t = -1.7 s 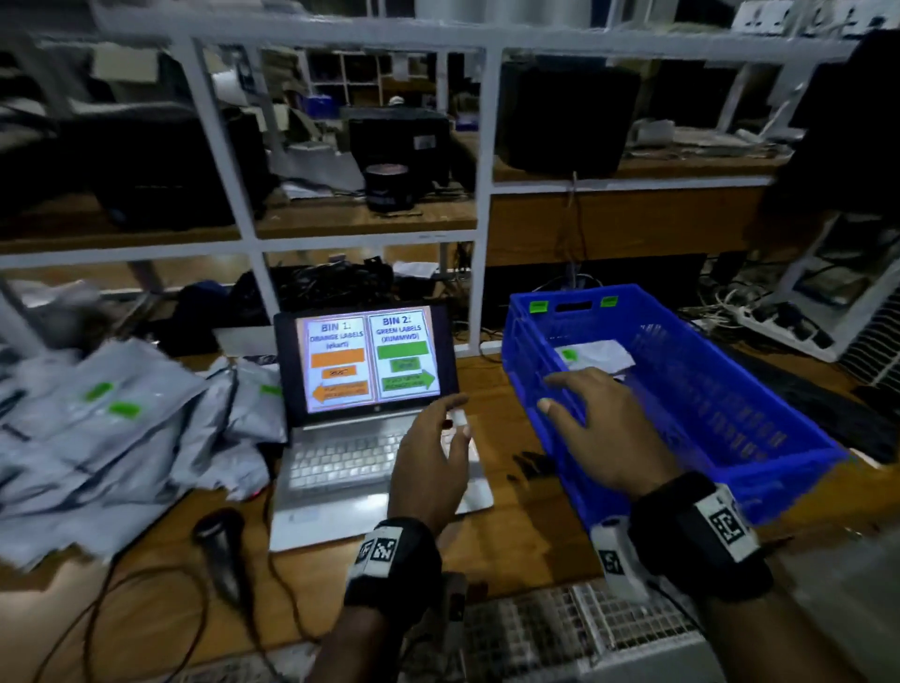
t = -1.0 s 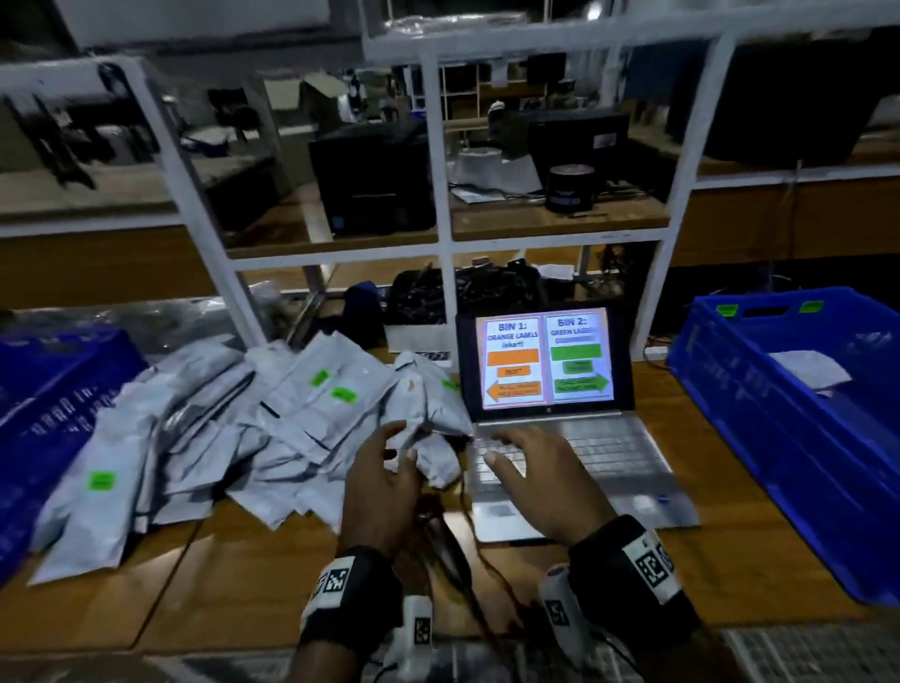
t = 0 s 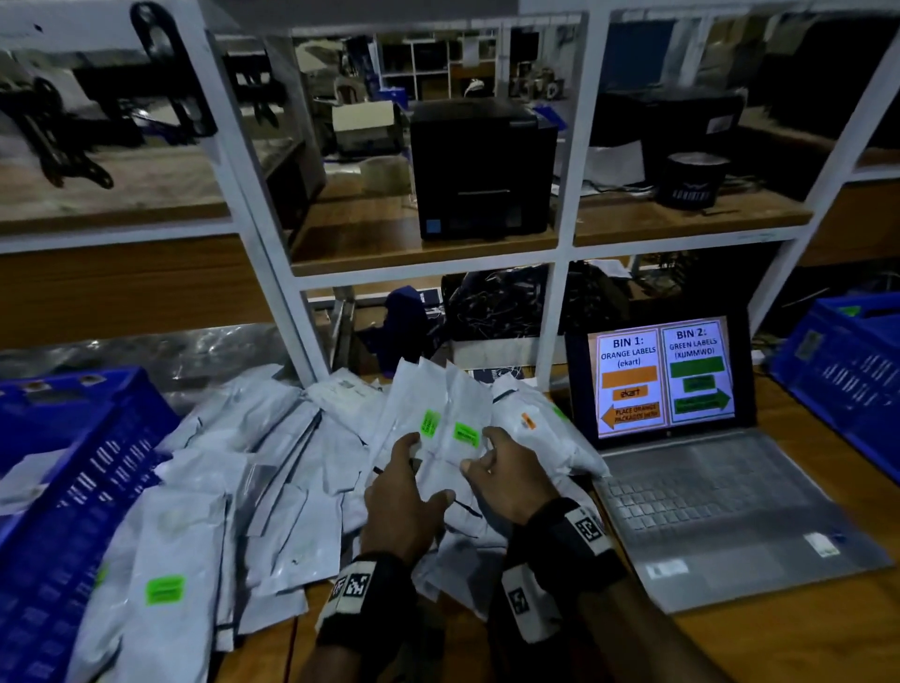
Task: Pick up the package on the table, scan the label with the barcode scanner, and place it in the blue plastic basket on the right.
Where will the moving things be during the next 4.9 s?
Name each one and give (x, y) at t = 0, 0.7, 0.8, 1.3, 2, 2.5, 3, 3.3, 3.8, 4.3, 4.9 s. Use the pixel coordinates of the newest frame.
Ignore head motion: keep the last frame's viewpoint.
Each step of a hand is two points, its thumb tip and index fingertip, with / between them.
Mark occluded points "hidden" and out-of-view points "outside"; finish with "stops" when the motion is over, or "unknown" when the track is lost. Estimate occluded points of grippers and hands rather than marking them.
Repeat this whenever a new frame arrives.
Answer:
white mailer package with green label: (461, 442) (473, 459) (484, 467) (523, 459) (556, 456) (534, 464) (504, 475) (511, 481) (512, 480) (509, 474) (498, 470)
black corded barcode scanner: (586, 595) (586, 595) (586, 595) (586, 595) (589, 589) (591, 580) (608, 520) (584, 522) (579, 518) (582, 511) (602, 522)
left hand: (449, 493)/(418, 437) (429, 427)/(404, 365) (437, 416)/(402, 361) (504, 429)/(492, 436) (548, 414)/(535, 402) (520, 422)/(512, 413) (482, 441)/(475, 452) (492, 444)/(480, 452) (493, 437)/(481, 451) (488, 432)/(477, 438) (478, 434)/(467, 443)
right hand: (465, 459)/(482, 431) (505, 449)/(494, 413) (517, 451)/(515, 442) (557, 458)/(568, 455) (617, 565)/(623, 568) (604, 599)/(615, 602) (625, 519)/(642, 556) (604, 524)/(628, 560) (594, 522)/(615, 552) (597, 513)/(609, 540) (603, 542)/(619, 550)

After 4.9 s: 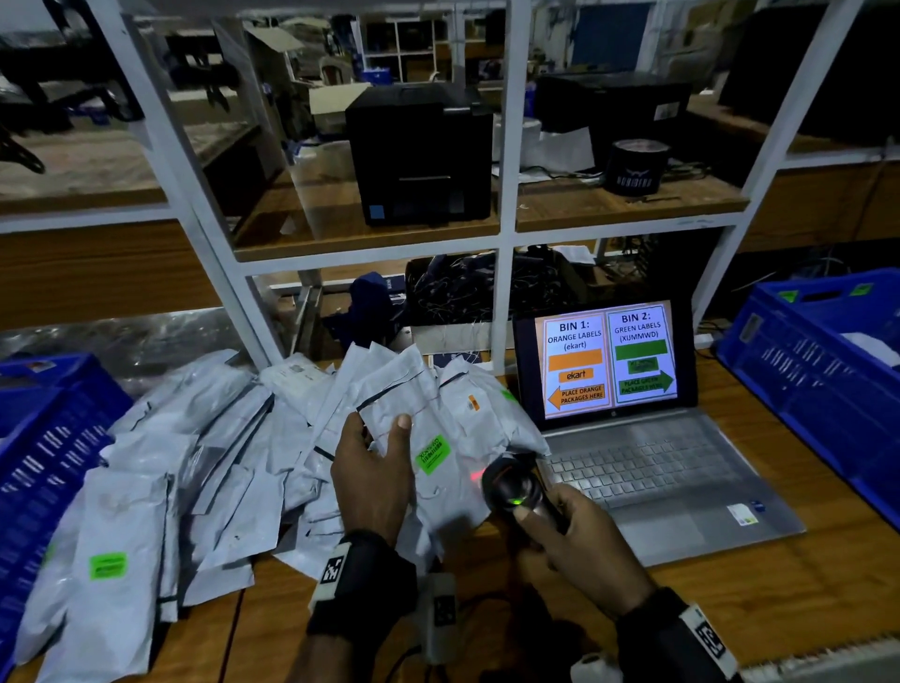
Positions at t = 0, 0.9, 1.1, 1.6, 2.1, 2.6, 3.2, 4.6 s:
white mailer package with green label: (425, 448) (345, 517) (274, 562) outside outside outside outside outside
black corded barcode scanner: (522, 494) (517, 572) (481, 632) outside hidden hidden hidden hidden
left hand: (400, 413)/(392, 422) (302, 487)/(297, 485) (217, 551)/(188, 530) outside outside outside outside outside
right hand: (517, 513)/(535, 520) (530, 569)/(542, 541) (445, 604)/(464, 536) (18, 665)/(24, 553) outside outside/(53, 420) (24, 459)/(67, 427) outside

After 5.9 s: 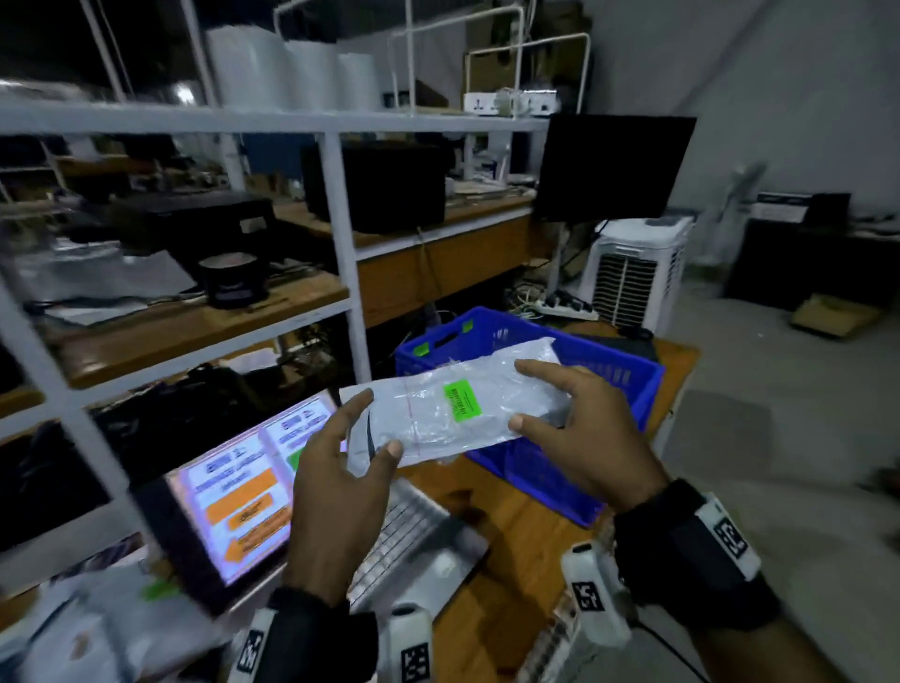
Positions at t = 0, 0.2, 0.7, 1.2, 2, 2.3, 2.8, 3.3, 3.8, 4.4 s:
white mailer package with green label: (454, 404) (498, 335) (495, 313) (470, 357) (480, 358) (475, 369) stops
left hand: (399, 437)/(378, 386) (452, 369)/(434, 332) (456, 349)/(434, 342) (443, 373)/(424, 345) (448, 368)/(427, 340) (444, 366)/(425, 347) (452, 391)/(439, 374) (389, 514)/(378, 487) outside/(413, 642) outside
right hand: (513, 415)/(518, 358) (544, 354)/(544, 313) (518, 321)/(513, 302) (480, 374)/(473, 360) (472, 373)/(453, 367) (464, 363)/(457, 343) (487, 350)/(480, 330) (461, 478)/(449, 450) (531, 653)/(506, 600) outside

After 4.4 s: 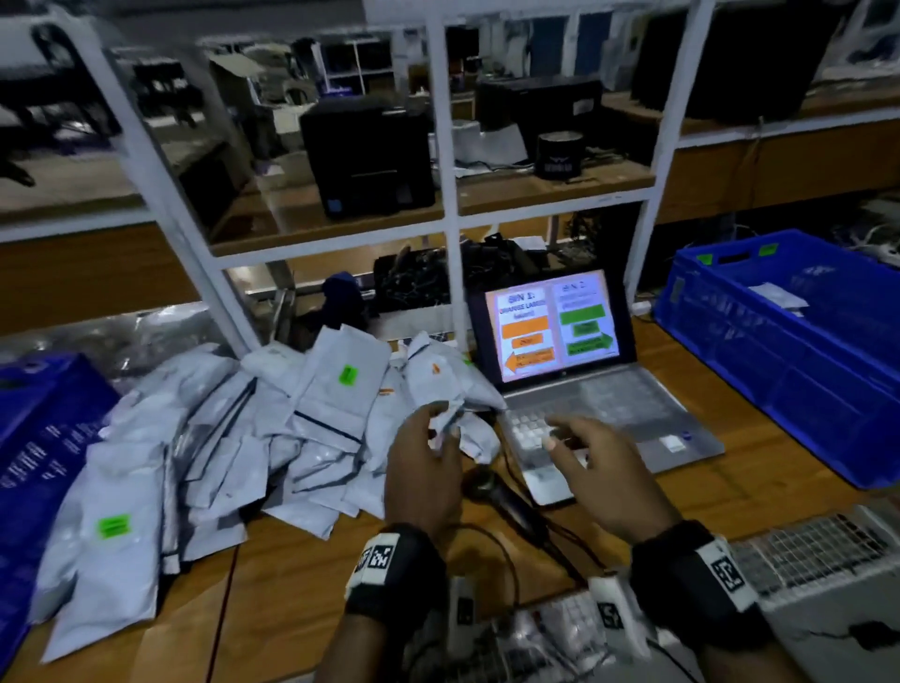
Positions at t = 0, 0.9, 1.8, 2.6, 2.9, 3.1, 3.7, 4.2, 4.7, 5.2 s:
white mailer package with green label and black strip: (339, 387) (357, 388) (388, 396) (401, 391) stops
black corded barcode scanner: (503, 503) (503, 503) (503, 503) (503, 503) (486, 489) (489, 478) (442, 423) (430, 420) (426, 414) (425, 409)
left hand: (444, 423)/(439, 401) (338, 415)/(316, 386) (326, 370)/(331, 348) (357, 399)/(351, 381) (365, 397)/(360, 384) (364, 398)/(359, 383) (359, 400)/(350, 395) (359, 401)/(351, 387) stops
right hand: (542, 436)/(538, 418) (377, 395)/(381, 383) (435, 373)/(440, 341) (485, 431)/(496, 441) (482, 489)/(495, 494) (477, 475)/(493, 481) (434, 409)/(445, 418) (427, 409)/(438, 418) (425, 404)/(436, 413) (426, 400)/(435, 410)

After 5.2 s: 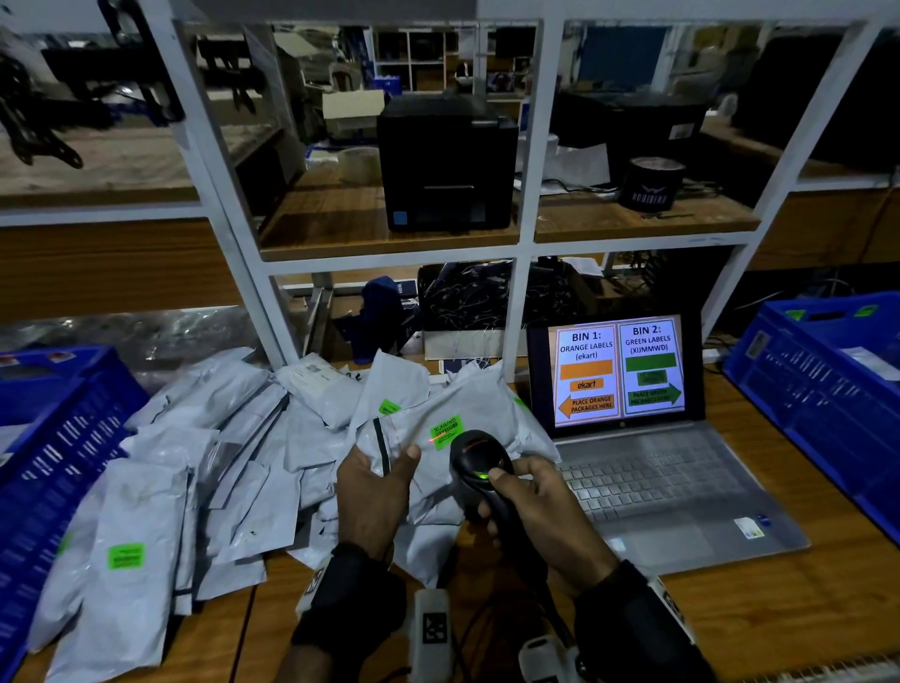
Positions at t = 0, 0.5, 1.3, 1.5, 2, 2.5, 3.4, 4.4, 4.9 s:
white mailer package with green label and black strip: (450, 431) (450, 427) (448, 427) (448, 426) (449, 427) (413, 420) (578, 416) outside (882, 340)
black corded barcode scanner: (491, 480) (490, 471) (479, 468) (481, 468) (481, 469) (516, 510) (521, 556) stops
left hand: (412, 447)/(405, 429) (414, 438)/(405, 425) (412, 441)/(405, 424) (411, 441)/(403, 421) (414, 441)/(405, 428) (387, 435)/(377, 421) (568, 429)/(552, 429) outside (857, 342)/(820, 304)
right hand: (492, 468)/(498, 479) (491, 460)/(499, 470) (479, 459)/(482, 469) (481, 457)/(485, 466) (482, 459)/(486, 465) (509, 517)/(528, 506) (690, 498)/(688, 467) outside outside

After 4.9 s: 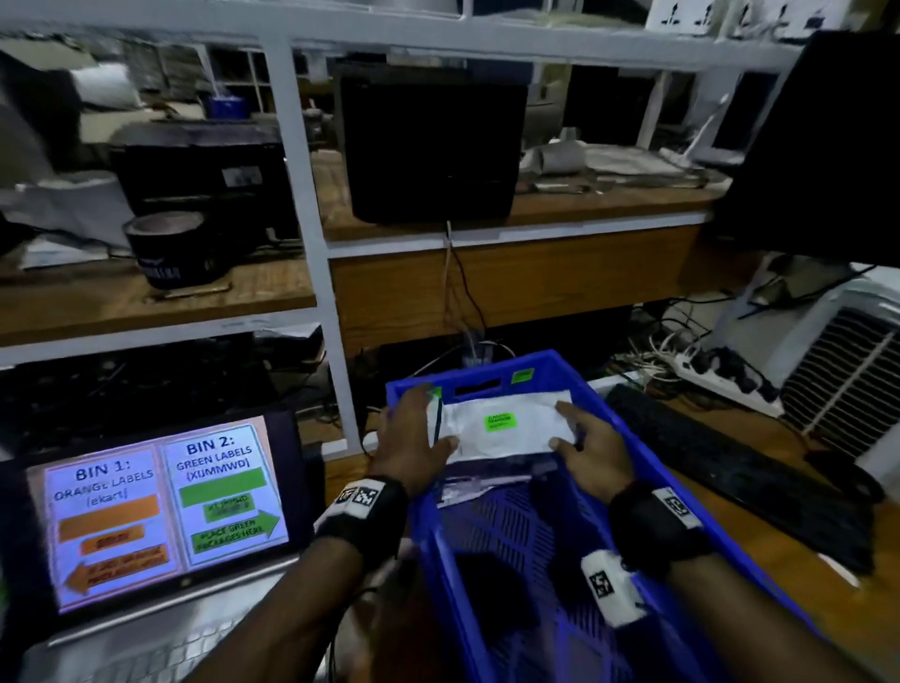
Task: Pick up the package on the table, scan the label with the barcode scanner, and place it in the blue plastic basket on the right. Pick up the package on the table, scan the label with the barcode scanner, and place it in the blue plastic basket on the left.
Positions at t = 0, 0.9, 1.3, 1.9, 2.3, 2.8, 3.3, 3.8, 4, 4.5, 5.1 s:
white mailer package with green label and black strip: (502, 425) (493, 441) (498, 441) (502, 440) (494, 443) (494, 443) (494, 443) (494, 443) (494, 443) (494, 443) hidden
left hand: (455, 438)/(429, 388) (446, 434)/(443, 427) (443, 437)/(441, 424) (447, 438)/(438, 430) (440, 441)/(440, 423) (452, 436)/(440, 430) (454, 477)/(456, 445) outside outside outside outside
right hand: (555, 444)/(560, 408) (511, 458)/(520, 417) (512, 465)/(500, 428) (502, 467)/(498, 421) (499, 479)/(508, 433) (490, 460)/(512, 409) (486, 457)/(515, 406) outside outside outside outside

